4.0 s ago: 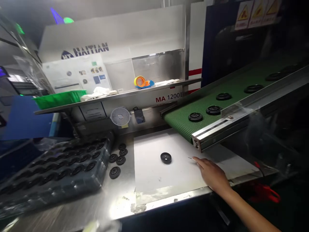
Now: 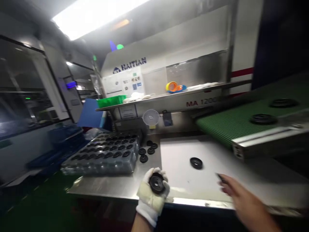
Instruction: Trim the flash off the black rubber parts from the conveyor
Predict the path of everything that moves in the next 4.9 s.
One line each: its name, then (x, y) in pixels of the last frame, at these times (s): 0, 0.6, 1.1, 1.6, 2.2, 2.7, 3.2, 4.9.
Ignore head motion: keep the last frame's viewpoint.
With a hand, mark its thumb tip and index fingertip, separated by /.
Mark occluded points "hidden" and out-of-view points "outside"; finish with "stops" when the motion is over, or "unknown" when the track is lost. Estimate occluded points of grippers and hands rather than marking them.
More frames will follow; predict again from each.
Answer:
black rubber disc: (157, 183) (161, 177) (161, 175) (158, 175) (159, 176) (160, 175) (159, 178) hidden
slim metal trimming knife: hidden (170, 170) (168, 171) (167, 172) (166, 173) (166, 175) (167, 170) hidden
left hand: (155, 167)/(158, 169) (160, 159)/(160, 156) (158, 158)/(159, 155) (156, 158)/(157, 156) (156, 159)/(156, 157) (157, 158)/(157, 156) (157, 161)/(158, 158) unknown

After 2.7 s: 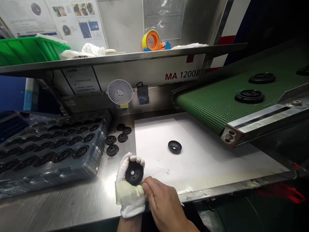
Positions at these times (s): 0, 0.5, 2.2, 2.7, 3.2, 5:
black rubber disc: (134, 173) (132, 179) hidden hidden outside hidden
slim metal trimming knife: (142, 183) (144, 178) hidden hidden (209, 217) hidden

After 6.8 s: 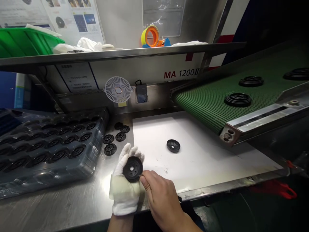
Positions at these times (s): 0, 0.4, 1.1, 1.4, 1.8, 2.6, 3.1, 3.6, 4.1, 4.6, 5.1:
slim metal trimming knife: (141, 175) (141, 173) (141, 174) (139, 175) (139, 176) (137, 179) (136, 179) (137, 177) (140, 177) (142, 177) (136, 182)
left hand: (127, 157)/(127, 148) (127, 156)/(127, 150) (128, 157)/(129, 150) (124, 157)/(122, 152) (125, 159)/(123, 153) (126, 159)/(126, 151) (127, 157)/(125, 150) (127, 156)/(127, 151) (128, 159)/(130, 153) (129, 161)/(132, 153) (127, 158)/(127, 154)
right hand: (144, 177)/(143, 185) (146, 176)/(146, 183) (145, 176)/(145, 181) (142, 178)/(142, 184) (142, 178)/(142, 184) (140, 182)/(140, 188) (140, 181)/(140, 186) (141, 180)/(140, 185) (144, 179)/(143, 185) (144, 180)/(144, 186) (140, 184)/(137, 190)

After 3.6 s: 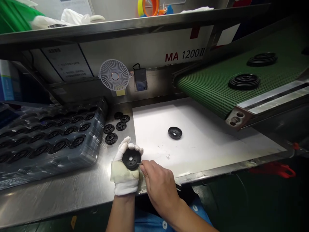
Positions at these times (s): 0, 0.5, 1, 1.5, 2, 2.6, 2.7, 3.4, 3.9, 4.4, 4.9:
black rubber disc: (131, 159) (132, 161) (134, 162) (131, 160) (133, 162) (140, 169) (140, 172) (144, 179) (145, 181) (144, 173) (145, 173)
slim metal trimming knife: (140, 164) (143, 164) (144, 163) (139, 168) (168, 158) (174, 145) (168, 150) (158, 168) (155, 167) (170, 152) (176, 151)
left hand: (128, 144)/(128, 139) (130, 147)/(131, 141) (131, 149)/(134, 141) (128, 146)/(128, 142) (129, 148)/(129, 141) (134, 154)/(140, 146) (139, 161)/(141, 148) (146, 180)/(147, 151) (147, 177)/(148, 151) (132, 153)/(144, 147) (131, 154)/(141, 147)
right hand: (144, 166)/(143, 171) (146, 166)/(146, 171) (147, 166)/(146, 171) (143, 170)/(140, 176) (159, 156)/(159, 155) (166, 149)/(169, 147) (169, 153)/(170, 153) (160, 167)/(164, 173) (160, 167)/(166, 172) (169, 153)/(168, 154) (177, 162)/(170, 154)

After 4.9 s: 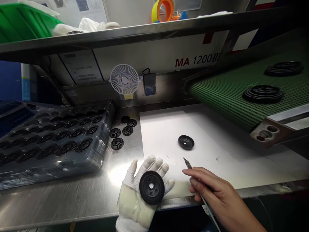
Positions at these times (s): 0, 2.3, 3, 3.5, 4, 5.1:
black rubber disc: (152, 187) (113, 143) stops
black rubber disc: (263, 93) (168, 134) (133, 221) (142, 193) (140, 174) (141, 173)
slim metal trimming knife: (189, 166) (198, 162) outside (160, 203) (155, 179) (152, 183)
left hand: (138, 165)/(149, 158) (175, 121)/(182, 117) (127, 218)/(126, 215) (143, 184)/(141, 176) (136, 161)/(135, 156) (140, 162)/(143, 150)
right hand: (191, 180)/(182, 168) (200, 166)/(192, 158) outside (165, 208)/(168, 216) (159, 183)/(160, 190) (157, 187)/(158, 192)

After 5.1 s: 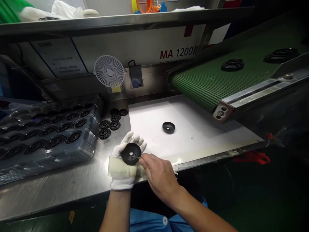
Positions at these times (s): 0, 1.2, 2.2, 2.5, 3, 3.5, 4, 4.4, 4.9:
black rubber disc: (131, 153) (130, 155) (137, 157) (136, 152) (135, 150) (135, 151) (135, 152) (136, 155) (136, 155)
slim metal trimming knife: (139, 158) (137, 162) (148, 160) (143, 159) stops
left hand: (127, 142)/(131, 133) (125, 141)/(125, 135) (131, 142)/(132, 137) (133, 138)/(133, 131) (129, 137)/(127, 132) (131, 137)/(130, 133) (131, 139)/(132, 134) (131, 144)/(134, 135) (133, 144)/(136, 134)
right hand: (142, 160)/(143, 164) (140, 165)/(142, 170) (152, 163)/(152, 168) (147, 161)/(148, 167) (145, 161)/(146, 167) (146, 160)/(146, 166) stops

